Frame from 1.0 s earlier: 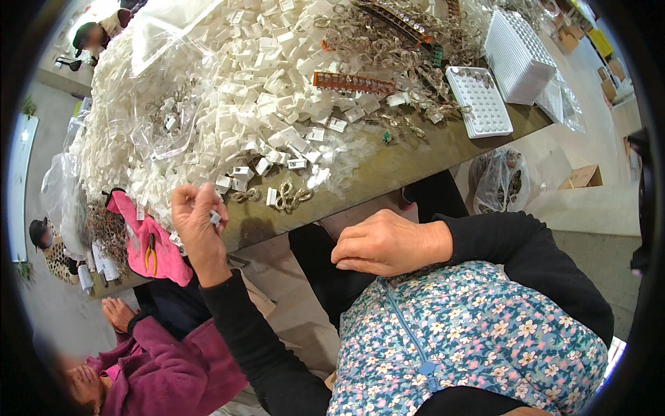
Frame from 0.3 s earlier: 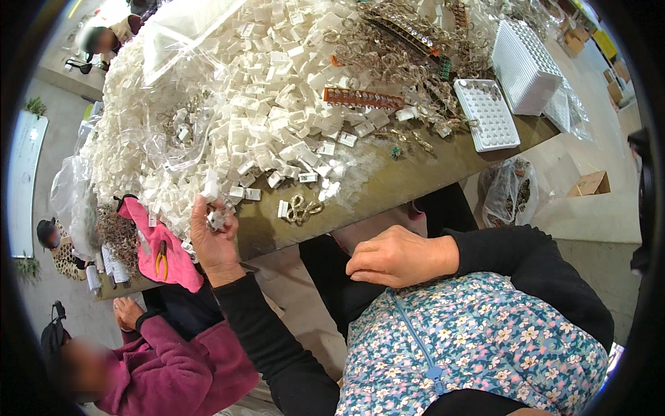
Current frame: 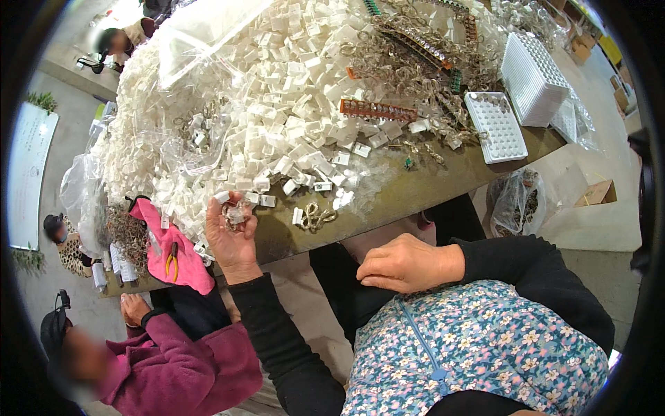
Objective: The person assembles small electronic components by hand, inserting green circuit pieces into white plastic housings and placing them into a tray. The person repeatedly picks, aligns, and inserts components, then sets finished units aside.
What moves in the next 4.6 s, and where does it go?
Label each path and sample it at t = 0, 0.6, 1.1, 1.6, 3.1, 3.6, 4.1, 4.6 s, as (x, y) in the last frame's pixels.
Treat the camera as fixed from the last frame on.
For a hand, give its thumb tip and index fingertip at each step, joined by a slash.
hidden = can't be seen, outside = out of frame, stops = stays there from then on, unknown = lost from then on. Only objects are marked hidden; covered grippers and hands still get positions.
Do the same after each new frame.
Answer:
bunch of white plastic housings with metal clasps: (233, 212) (269, 200) (235, 220) (248, 265) (279, 248) (287, 245) stops
white plastic housing with metal clasp: (302, 216) (302, 216) (302, 216) (302, 216) hidden hidden hidden (292, 134)
left hand: (205, 205)/(223, 193) (278, 192)/(270, 183) (224, 202)/(235, 190) (224, 252)/(233, 239) (249, 235)/(269, 219) (262, 231)/(280, 221) (261, 229)/(279, 218) (259, 227)/(283, 212)
right hand: (369, 285)/(365, 277) (371, 285)/(368, 278) (371, 284)/(369, 277) (334, 246)/(334, 239) (302, 184)/(311, 172) (314, 178)/(314, 169) (293, 144)/(288, 134) (287, 148)/(291, 131)

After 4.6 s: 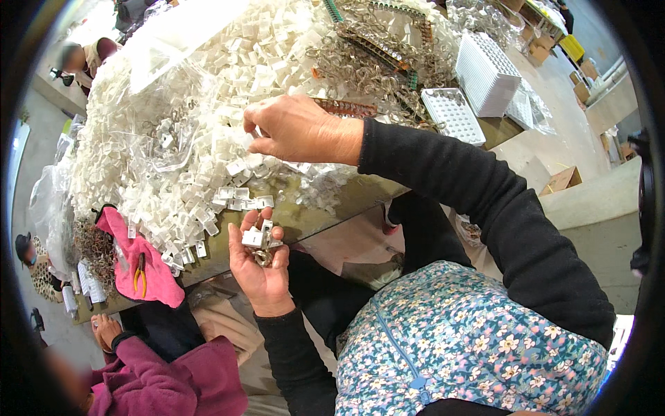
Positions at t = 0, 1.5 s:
bunch of white plastic housings with metal clasps: (260, 241) (257, 256)
white plastic housing with metal clasp: (260, 131) (244, 238)
left hand: (228, 229)/(251, 212) (227, 235)/(240, 226)
right hand: (255, 144)/(259, 129) (252, 243)/(250, 225)

